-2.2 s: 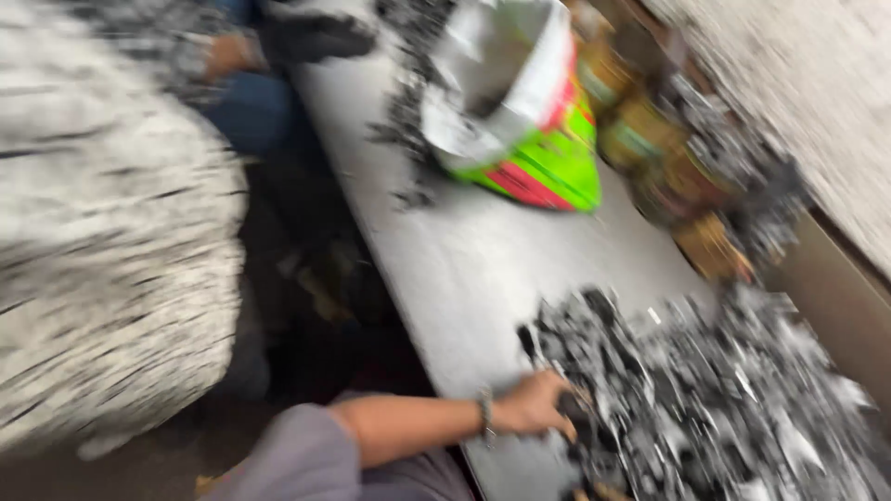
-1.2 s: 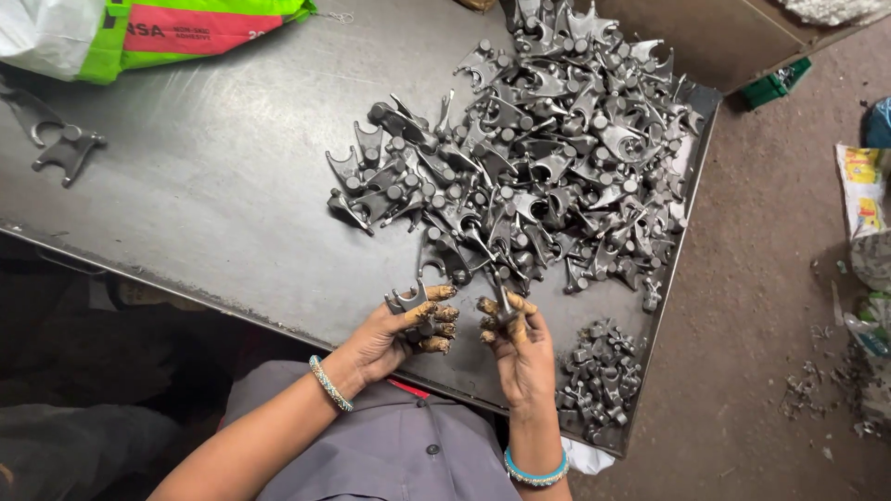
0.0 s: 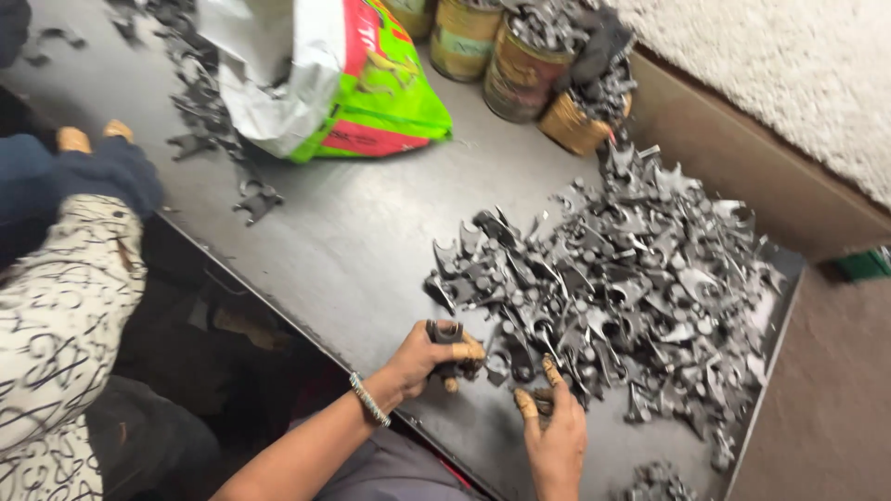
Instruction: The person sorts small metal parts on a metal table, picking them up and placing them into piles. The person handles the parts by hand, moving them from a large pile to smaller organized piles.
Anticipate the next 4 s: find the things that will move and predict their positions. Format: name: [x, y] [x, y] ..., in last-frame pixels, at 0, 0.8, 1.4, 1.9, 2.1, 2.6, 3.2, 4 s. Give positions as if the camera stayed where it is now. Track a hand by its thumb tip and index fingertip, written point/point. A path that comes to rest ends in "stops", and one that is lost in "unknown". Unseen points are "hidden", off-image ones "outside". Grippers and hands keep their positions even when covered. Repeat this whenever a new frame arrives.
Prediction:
bunch of metal shift forks: [450, 351] [465, 60] [426, 372] [469, 437] [474, 441] [472, 435] [483, 429] [477, 390]
grey metal shift fork: hidden hidden [543, 491] [559, 481] [563, 476] [557, 469] hidden hidden
grey metal shift fork: hidden hidden hidden hidden hidden hidden [574, 423] [547, 456]
left hand: [471, 351]/[475, 349] [506, 47]/[499, 23] [445, 356]/[465, 346] [489, 432]/[505, 422] [495, 439]/[512, 430] [493, 433]/[510, 424] [497, 418]/[512, 409] [499, 397]/[505, 363]
right hand: [522, 401]/[545, 379] [500, 416]/[522, 402] outside/[576, 500] outside/[571, 488] outside/[572, 490] [580, 500]/[566, 479] [566, 432]/[583, 413] [545, 471]/[549, 445]

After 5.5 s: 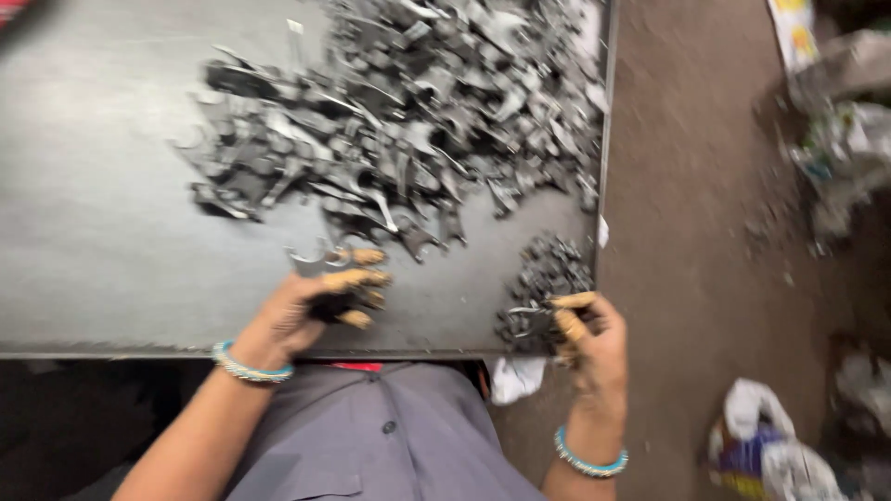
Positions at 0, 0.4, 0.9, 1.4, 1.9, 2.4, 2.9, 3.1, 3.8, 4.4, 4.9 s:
bunch of metal shift forks: [331, 283] [263, 271] [299, 278] [281, 268] [280, 261] [302, 263] [327, 269] [345, 273] [337, 267] [343, 268] [330, 264]
grey metal shift fork: [554, 323] [611, 403] hidden hidden hidden hidden hidden hidden hidden hidden hidden
grey metal shift fork: [414, 237] [414, 237] [414, 237] [381, 275] [400, 263] [425, 256] [421, 253] [355, 271] [341, 275] [346, 278] [333, 274]
grey metal shift fork: [450, 223] [450, 223] [450, 223] [450, 223] [450, 223] [450, 223] [450, 223] [450, 223] [435, 244] [418, 255] [417, 247]
left hand: [344, 278]/[375, 257] [274, 266]/[307, 243] [322, 270]/[346, 254] [306, 256]/[332, 242] [307, 249]/[330, 233] [327, 254]/[351, 240] [349, 257]/[372, 249] [341, 247]/[373, 249] [336, 251]/[361, 242] [348, 255]/[375, 247] [332, 250]/[359, 242]
right hand: [558, 313]/[561, 305] [613, 389]/[632, 401] [452, 260]/[459, 234] [400, 274]/[427, 235] [408, 282]/[427, 256] [460, 256]/[446, 259] [460, 253]/[445, 256] [410, 264]/[412, 252] [446, 256]/[467, 223] [439, 257]/[442, 218] [443, 246]/[432, 240]

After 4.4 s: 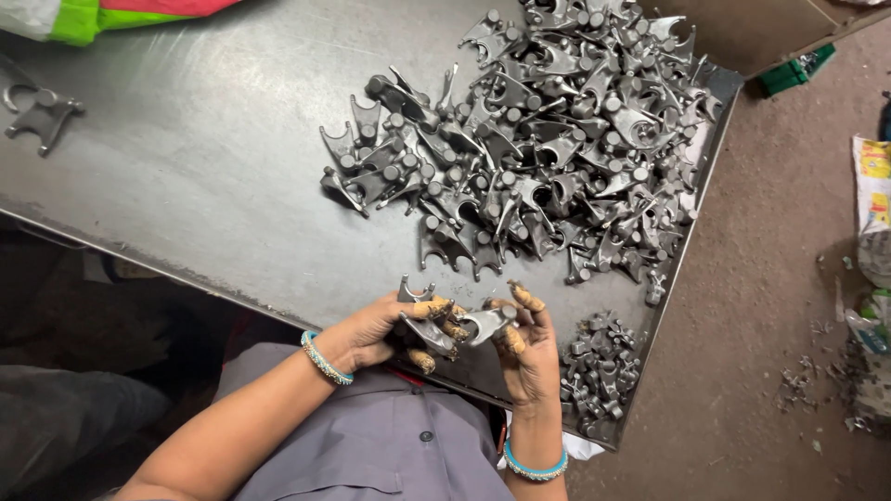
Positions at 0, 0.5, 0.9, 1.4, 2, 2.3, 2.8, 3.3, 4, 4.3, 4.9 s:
bunch of metal shift forks: [422, 317] [411, 309] [407, 301] [415, 300] [186, 178] [21, 153] outside outside hidden hidden hidden
grey metal shift fork: [429, 333] [418, 324] [415, 314] hidden hidden hidden hidden hidden hidden hidden hidden
grey metal shift fork: [487, 324] [485, 314] [489, 313] [447, 307] hidden hidden hidden hidden hidden hidden hidden
grey metal shift fork: hidden hidden hidden hidden hidden hidden hidden [467, 279] [455, 299] [460, 309] [473, 317]
grey metal shift fork: hidden hidden hidden hidden hidden hidden hidden hidden [363, 229] [418, 284] [411, 256]
left hand: [431, 307]/[452, 305] [417, 296]/[438, 294] [415, 282]/[438, 286] [425, 288]/[444, 278] [167, 154]/[176, 135] outside outside [318, 190]/[282, 122] [367, 253]/[367, 191] [414, 297]/[409, 261] [450, 298]/[460, 289]
right hand: [508, 333]/[520, 297] [511, 323]/[499, 311] [519, 315]/[497, 309] [449, 314]/[457, 293] [452, 235]/[458, 187] [432, 222]/[445, 172] [440, 222]/[451, 179] [455, 277]/[477, 255] [462, 317]/[477, 281] [472, 324]/[495, 294] [494, 335]/[517, 306]

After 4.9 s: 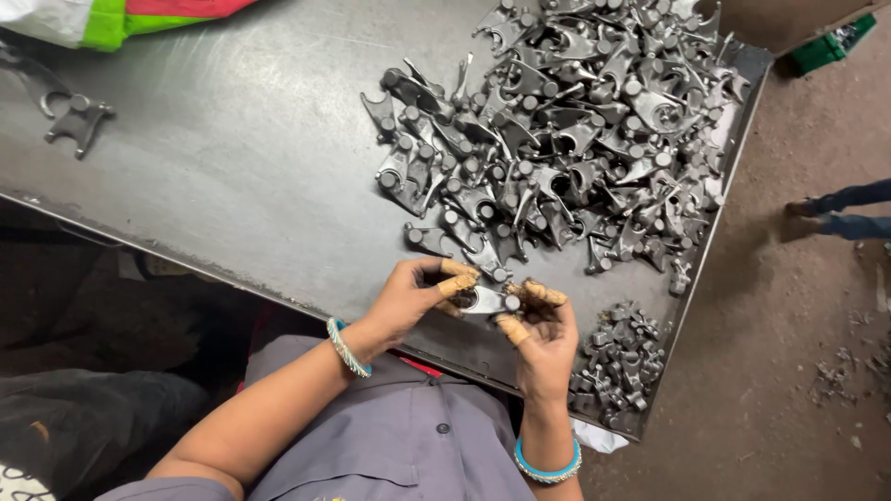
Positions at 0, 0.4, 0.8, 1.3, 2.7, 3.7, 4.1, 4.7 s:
grey metal shift fork: [487, 301] [489, 303] [413, 303] hidden hidden hidden hidden hidden
grey metal shift fork: [487, 260] [487, 260] [487, 260] [479, 283] [449, 314] hidden hidden hidden
grey metal shift fork: hidden hidden hidden hidden [493, 264] [524, 302] [506, 306] hidden
grey metal shift fork: hidden hidden hidden hidden hidden [509, 252] [509, 252] [464, 281]
bunch of metal shift forks: hidden hidden hidden hidden [442, 314] [440, 298] [443, 306] [372, 260]
left hand: [463, 282]/[473, 272] [456, 282]/[464, 286] [424, 256]/[440, 258] [431, 258]/[416, 223] [434, 274]/[459, 289] [459, 291]/[467, 273] [447, 284]/[465, 280] [383, 240]/[394, 237]
right hand: [509, 318]/[532, 289] [520, 311]/[506, 305] [475, 311]/[490, 292] [485, 299]/[505, 273] [491, 320]/[500, 295] [547, 315]/[541, 314] [533, 317]/[522, 313] [445, 292]/[468, 273]

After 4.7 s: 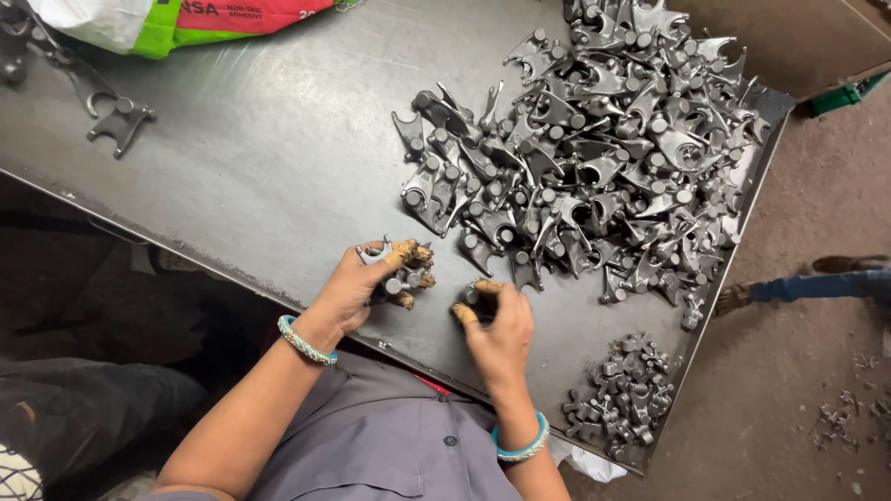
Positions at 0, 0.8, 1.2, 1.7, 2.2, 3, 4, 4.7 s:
grey metal shift fork: [477, 299] [440, 303] hidden hidden hidden hidden hidden hidden
bunch of metal shift forks: [388, 273] [421, 300] [214, 140] [109, 120] stops
grey metal shift fork: [477, 252] [477, 252] [471, 255] [489, 309] [728, 484] hidden hidden hidden
left hand: [402, 253]/[412, 252] [419, 270]/[447, 276] [164, 88]/[219, 85] [399, 172]/[382, 123] [381, 207]/[415, 126] [412, 238]/[425, 179] [486, 316]/[492, 274] [477, 315]/[479, 317]
right hand: [458, 309]/[482, 291] [468, 291]/[485, 276] [468, 271]/[473, 241] [481, 315]/[494, 296] [716, 474]/[749, 481] [487, 247]/[482, 198] [545, 352]/[571, 319] [523, 351]/[525, 332]

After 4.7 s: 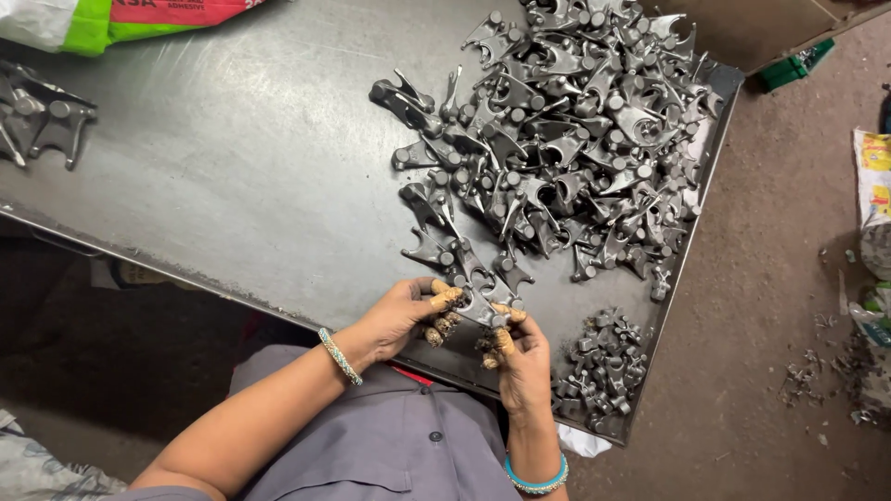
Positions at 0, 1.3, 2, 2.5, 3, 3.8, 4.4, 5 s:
grey metal shift fork: [479, 308] [413, 299] hidden hidden hidden hidden hidden hidden
grey metal shift fork: [511, 273] [532, 303] hidden hidden hidden hidden hidden hidden
grey metal shift fork: hidden [511, 268] [507, 271] [451, 301] hidden hidden hidden hidden
grey metal shift fork: hidden hidden hidden [465, 255] [471, 267] [463, 286] hidden hidden
grey metal shift fork: hidden hidden hidden hidden hidden hidden [487, 289] [446, 289]
bunch of metal shift forks: hidden hidden [406, 295] [437, 306] [383, 285] [439, 297] [395, 270] [424, 301]
left hand: [448, 296]/[451, 299] [426, 258]/[444, 269] [424, 269]/[442, 269] [438, 262]/[465, 281] [395, 249]/[418, 245] [432, 260]/[454, 266] [384, 233]/[413, 240] [418, 261]/[452, 272]
right hand: [497, 328]/[499, 310] [545, 316]/[539, 302] [504, 278]/[525, 262] [481, 278]/[486, 261] [472, 268]/[481, 241] [477, 287]/[488, 268] [474, 302]/[493, 280] [459, 283]/[470, 266]

